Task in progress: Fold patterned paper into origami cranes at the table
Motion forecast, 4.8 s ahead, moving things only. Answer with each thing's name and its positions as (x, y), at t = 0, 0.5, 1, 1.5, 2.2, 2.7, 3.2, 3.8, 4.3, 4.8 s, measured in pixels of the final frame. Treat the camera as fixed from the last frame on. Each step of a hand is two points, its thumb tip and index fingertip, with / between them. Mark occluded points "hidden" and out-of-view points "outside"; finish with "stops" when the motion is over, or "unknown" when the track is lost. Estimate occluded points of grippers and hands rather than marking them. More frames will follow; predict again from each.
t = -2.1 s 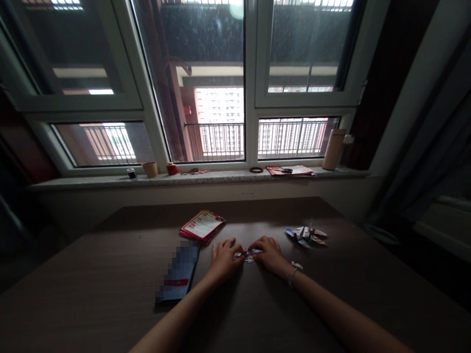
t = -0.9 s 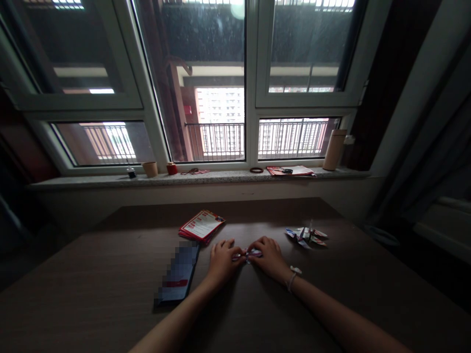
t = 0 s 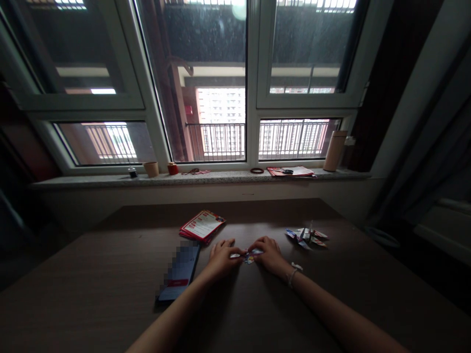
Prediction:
left hand: (240, 261)/(243, 253) (238, 261)/(244, 252) (244, 259)/(244, 253) (245, 258)/(244, 253) (241, 260)/(244, 253) (241, 259)/(242, 251) (239, 257)/(242, 244) (240, 255)/(244, 251) (241, 260)/(242, 255) (242, 259)/(243, 255)

